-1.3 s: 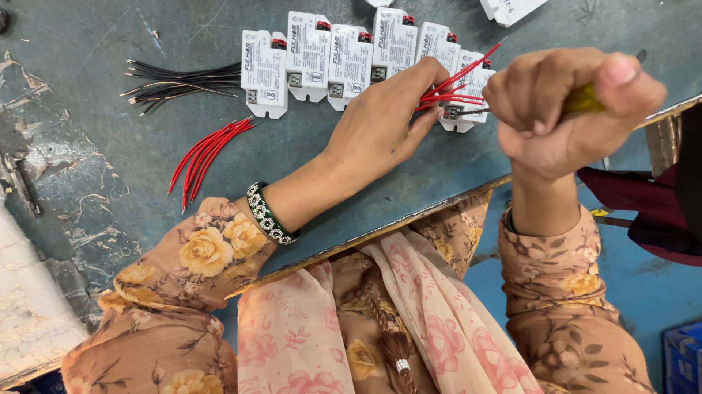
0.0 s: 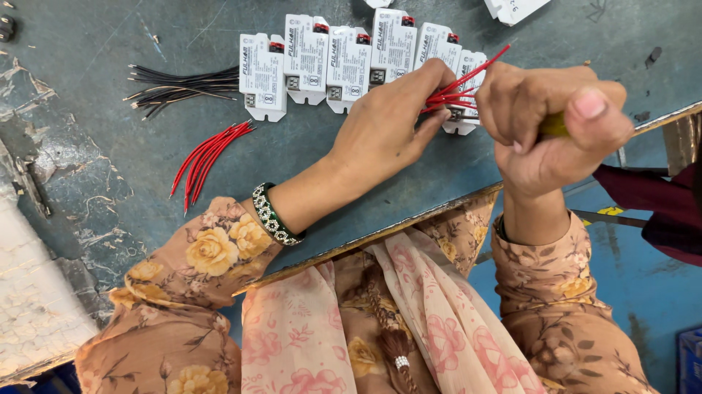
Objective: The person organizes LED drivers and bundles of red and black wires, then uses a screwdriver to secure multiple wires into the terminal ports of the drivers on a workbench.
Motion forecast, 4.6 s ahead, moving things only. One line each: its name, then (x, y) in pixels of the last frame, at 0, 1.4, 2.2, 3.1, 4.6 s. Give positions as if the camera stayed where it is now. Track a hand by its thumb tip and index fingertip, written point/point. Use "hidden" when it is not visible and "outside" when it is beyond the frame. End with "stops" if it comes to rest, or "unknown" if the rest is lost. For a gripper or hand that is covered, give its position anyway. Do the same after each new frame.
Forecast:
yellow-handled screwdriver: (546, 124) (584, 13) (545, 79) (509, 136) (496, 135)
bunch of red wires: (448, 94) (372, 81) (378, 103) (387, 109) (389, 111)
left hand: (445, 115)/(443, 84) (377, 92)/(370, 80) (385, 113)/(374, 99) (390, 120)/(375, 105) (392, 123)/(377, 109)
right hand: (602, 91)/(543, 144) outside/(558, 42) (616, 26)/(536, 108) (570, 109)/(498, 151) (547, 105)/(493, 151)

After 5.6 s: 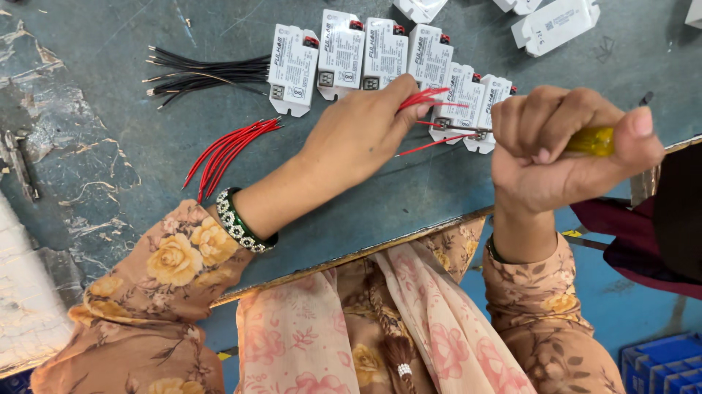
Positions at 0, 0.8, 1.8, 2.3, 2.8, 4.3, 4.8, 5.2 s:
yellow-handled screwdriver: (570, 140) (544, 92) (536, 89) (535, 98) (563, 69) (534, 88) (576, 30) outside
bunch of red wires: (417, 100) (387, 71) (389, 79) (392, 79) (402, 84) (405, 98) (392, 44) (360, 8)
white LED driver: (385, 56) (386, 30) (375, 32) stops
left hand: (421, 107)/(407, 101) (381, 76)/(381, 68) (388, 86)/(378, 80) (391, 89)/(380, 83) (409, 92)/(398, 80) (417, 104)/(404, 91) (393, 51)/(389, 66) (362, 12)/(351, 17)
right hand: (658, 123)/(551, 163) (636, 64)/(529, 115) (618, 56)/(522, 112) (611, 69)/(523, 122) (648, 22)/(547, 102) (609, 52)/(524, 121) outside/(554, 64) outside

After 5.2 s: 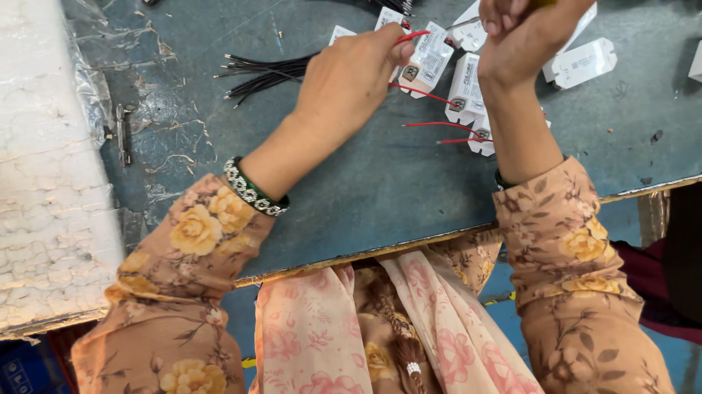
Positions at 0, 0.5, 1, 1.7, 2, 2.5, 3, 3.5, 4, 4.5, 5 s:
yellow-handled screwdriver: (526, 5) (540, 10) (529, 41) (531, 65) (523, 71) (516, 85) (511, 89) (551, 54) (461, 26) (469, 32) (476, 50)
bunch of red wires: (406, 38) (408, 53) (408, 71) (401, 89) (405, 90) (411, 91) (414, 94) (329, 60) (352, 72) (359, 70) (352, 70)
white LED driver: (426, 60) (432, 60) (430, 84) stops
left hand: (408, 42)/(396, 45) (410, 63)/(400, 64) (417, 77)/(405, 59) (405, 95)/(391, 84) (406, 97)/(392, 87) (413, 100)/(394, 89) (414, 103)/(398, 87) (346, 66)/(337, 58) (359, 78)/(352, 68) (368, 74)/(360, 64) (365, 73)/(359, 63)
right hand: outside/(521, 21) outside/(533, 33) outside/(524, 68) (590, 20)/(525, 93) (580, 26)/(518, 98) (568, 47)/(518, 106) (566, 52)/(515, 110) (625, 3)/(545, 84) outside/(462, 55) outside/(470, 60) outside/(477, 79)

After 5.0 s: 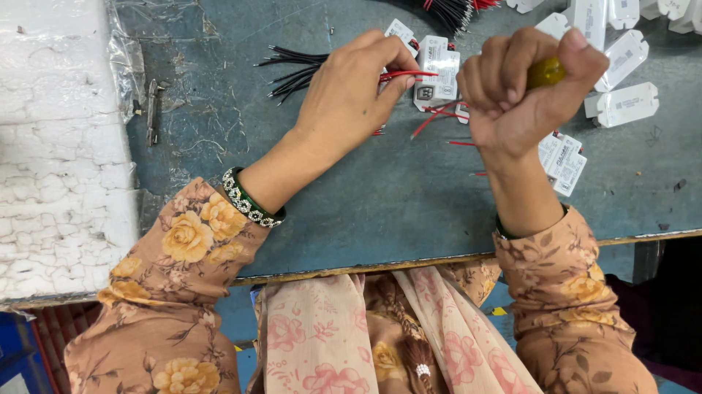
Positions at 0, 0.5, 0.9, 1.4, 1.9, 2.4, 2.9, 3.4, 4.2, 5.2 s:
yellow-handled screwdriver: (532, 76) (544, 79) (540, 84) (523, 99) (527, 83) (540, 70) (527, 50) (500, 64) (487, 75) (459, 94)
bunch of red wires: (399, 76) (402, 88) (412, 90) (415, 95) (415, 90) (364, 52) (369, 74) (378, 85) (385, 77) (388, 82)
white LED driver: (400, 37) (400, 37) (400, 37) (400, 37) (400, 37) (380, 68) (393, 77) stops
left hand: (412, 81)/(408, 69) (407, 97)/(407, 70) (412, 94)/(413, 70) (418, 99)/(415, 75) (413, 92)/(410, 73) (356, 51)/(355, 36) (366, 78)/(373, 64) (372, 88)/(370, 79) (379, 80)/(373, 60) (385, 86)/(374, 61)
right hand: (593, 34)/(525, 104) (616, 41)/(535, 105) (608, 46)/(533, 111) (583, 66)/(519, 124) (584, 50)/(518, 112) (609, 26)/(534, 93) (598, 1)/(521, 77) (562, 21)/(496, 92) (543, 38)/(483, 102) (497, 60)/(465, 113)

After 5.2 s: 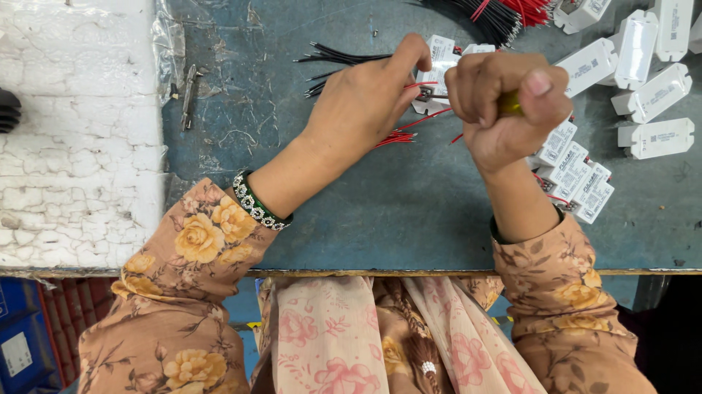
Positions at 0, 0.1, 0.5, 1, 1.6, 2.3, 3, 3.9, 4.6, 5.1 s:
yellow-handled screwdriver: (502, 103) (500, 101) (507, 93) (579, 165) (648, 234) (617, 246) (610, 246) (605, 248) outside (700, 260)
bunch of red wires: (421, 84) (421, 86) (421, 85) (377, 48) (354, 158) (375, 163) stops
bunch of black wires: (340, 63) (340, 63) (340, 63) (340, 63) (340, 63) (387, 53) outside (505, 80) (660, 197) (665, 205)
white LED driver: (584, 185) (584, 185) (584, 185) (584, 185) (584, 185) (584, 185) (584, 185) (584, 185) (584, 185) (611, 154)
left hand: (421, 88)/(416, 62) (421, 89)/(417, 63) (423, 86)/(415, 62) (367, 55)/(358, 48) (359, 134)/(346, 123) (361, 47)/(355, 34) outside unknown
right hand: (552, 72)/(503, 122) (548, 72)/(501, 121) (559, 66)/(503, 114) outside/(684, 140) outside/(646, 246) (678, 242)/(601, 257) (673, 244)/(595, 257) (665, 247)/(588, 260) outside/(701, 290) outside/(681, 271)

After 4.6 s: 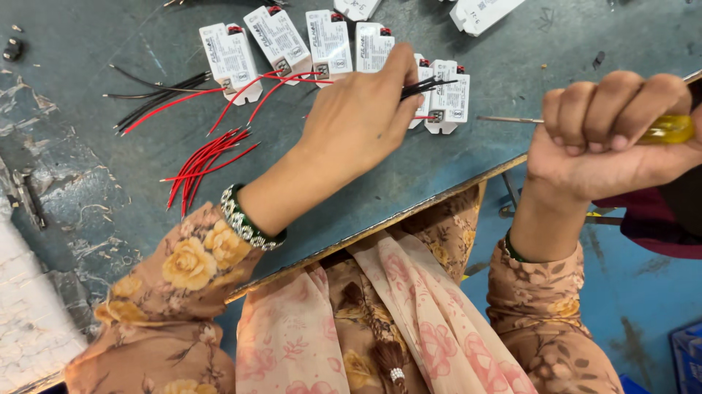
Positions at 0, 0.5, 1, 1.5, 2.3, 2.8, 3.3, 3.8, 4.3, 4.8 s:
yellow-handled screwdriver: (636, 128) (584, 115) (543, 128) (556, 121) (544, 115) (536, 119) (534, 117) (591, 83) (550, 91) (533, 123)
bunch of black wires: (419, 86) (417, 96) (414, 106) (414, 106) (419, 114) (420, 110) (422, 113) (415, 78) (400, 81) (378, 117)
white LED driver: (419, 88) (412, 60) (405, 60) (405, 60) (405, 60) (405, 60) (405, 60) (405, 60) (401, 70) (406, 125)
left hand: (419, 98)/(403, 72) (416, 109)/(402, 88) (416, 118)/(405, 98) (412, 123)/(401, 103) (415, 126)/(402, 113) (418, 123)/(403, 108) (419, 124)/(404, 108) (412, 87)/(398, 89) (384, 91)/(378, 80) (380, 133)/(377, 120)
right hand: outside/(618, 143) (675, 84)/(575, 135) (616, 101)/(534, 149) (635, 91)/(548, 140) (609, 81)/(537, 138) (596, 84)/(530, 143) (597, 81)/(528, 141) (673, 44)/(575, 106) (617, 58)/(543, 111) (600, 88)/(526, 146)

